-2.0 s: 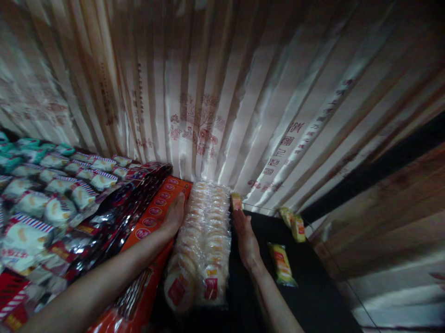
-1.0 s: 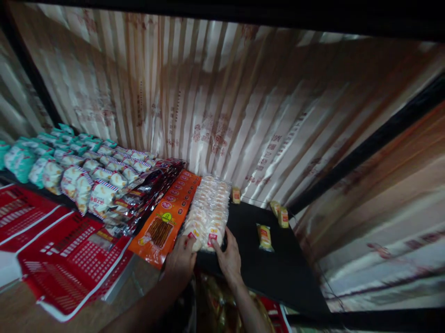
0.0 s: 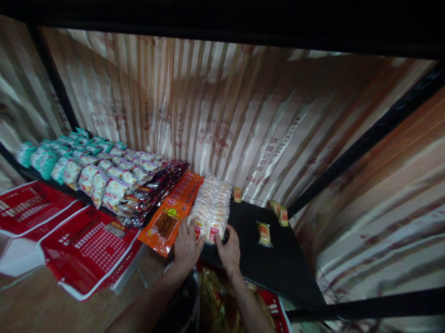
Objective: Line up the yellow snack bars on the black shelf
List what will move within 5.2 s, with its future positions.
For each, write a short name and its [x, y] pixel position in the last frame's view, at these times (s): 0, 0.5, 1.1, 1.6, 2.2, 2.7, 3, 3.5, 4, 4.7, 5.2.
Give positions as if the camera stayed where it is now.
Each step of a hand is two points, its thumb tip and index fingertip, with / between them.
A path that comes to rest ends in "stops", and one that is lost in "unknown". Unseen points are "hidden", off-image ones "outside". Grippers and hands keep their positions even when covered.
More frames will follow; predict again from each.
left hand: [202, 234]/[194, 220] [200, 235]/[193, 218] [198, 239]/[194, 220] [198, 238]/[194, 218] [200, 237]/[193, 217] [178, 267]/[175, 261] unknown
right hand: [218, 233]/[225, 225] [218, 234]/[225, 227] [217, 235]/[224, 228] [216, 235]/[222, 227] [218, 234]/[221, 228] [224, 234]/[224, 228] [225, 234]/[224, 229] [221, 234]/[225, 228] [220, 234]/[223, 228] [224, 235]/[227, 228] [226, 229]/[231, 223]

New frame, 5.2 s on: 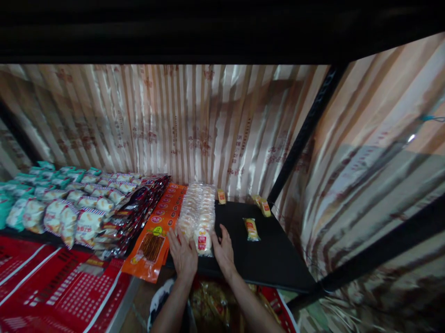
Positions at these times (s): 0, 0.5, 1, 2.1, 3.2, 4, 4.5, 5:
yellow snack bar: [251, 229] [249, 224] [239, 248] [248, 269] [249, 221] [234, 198] [227, 195] [227, 197]
left hand: [190, 239]/[178, 228] [191, 240]/[180, 226] [199, 255]/[205, 239] [246, 281]/[239, 271] [240, 229]/[237, 222] [229, 205]/[225, 198] [228, 204]/[228, 200] [230, 202]/[230, 201]
right hand: [213, 234]/[218, 226] [238, 233]/[240, 224] [251, 269]/[240, 249] [260, 278]/[253, 270] [250, 225]/[251, 221] [236, 201]/[235, 198] [229, 202]/[228, 198] [233, 205]/[233, 200]

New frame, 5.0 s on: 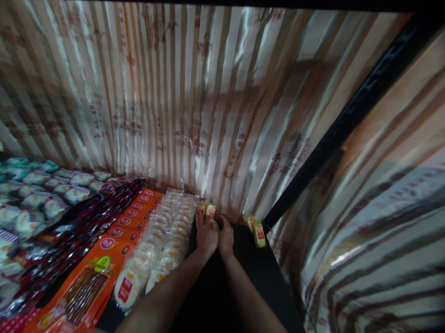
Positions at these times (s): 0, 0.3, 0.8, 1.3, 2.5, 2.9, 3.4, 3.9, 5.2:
yellow snack bar: [259, 235] [259, 235] [259, 235] [259, 235] [257, 231] [247, 229] [225, 269] [218, 251] [222, 219]
yellow snack bar: [250, 223] [250, 223] [250, 223] [250, 223] [250, 223] [239, 225] [208, 265] [205, 258] [209, 256]
left hand: [211, 222]/[212, 218] [218, 244]/[217, 238] [231, 298]/[236, 287] outside [217, 286]/[226, 276] [209, 279]/[218, 266] [200, 272]/[207, 261] [215, 271]/[215, 256] [214, 278]/[222, 271]
right hand: [216, 223]/[218, 216] [222, 246]/[220, 236] [234, 290]/[228, 268] outside [254, 233]/[265, 225] [241, 233]/[250, 226] [223, 271]/[226, 258] [221, 254]/[222, 241] [224, 222]/[226, 219]

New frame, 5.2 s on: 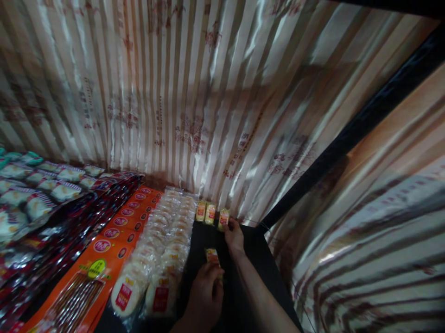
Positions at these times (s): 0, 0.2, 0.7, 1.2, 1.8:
left hand: [217, 282]/[226, 273] [218, 281]/[226, 273] [218, 280]/[227, 273] [211, 278]/[219, 267] [214, 272]/[217, 260]
right hand: [225, 222]/[226, 219] [223, 219]/[224, 217] [220, 219]/[222, 217] [226, 248]/[227, 242] [220, 267]/[221, 258]

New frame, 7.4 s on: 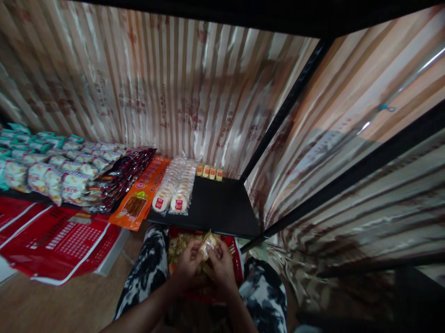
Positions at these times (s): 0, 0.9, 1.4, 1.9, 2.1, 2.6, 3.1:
yellow snack bar: [208, 245] [211, 237] [218, 234] [215, 209] [213, 199] [223, 183] [232, 172]
right hand: [208, 245]/[211, 237] [215, 239]/[213, 232] [219, 234]/[219, 230] [215, 219]/[214, 216] [214, 208]/[214, 206] [223, 193]/[225, 192] [233, 181]/[235, 180]

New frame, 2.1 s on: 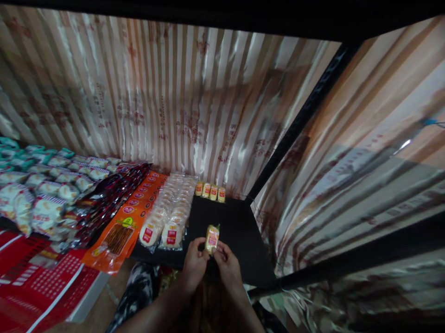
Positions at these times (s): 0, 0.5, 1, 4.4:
yellow snack bar: [211, 239] [224, 213] [236, 197] [228, 198]
left hand: [209, 250]/[207, 242] [223, 229]/[225, 220] [234, 209]/[232, 204] unknown
right hand: [213, 248]/[214, 242] [225, 221]/[227, 219] [237, 204]/[239, 202] unknown

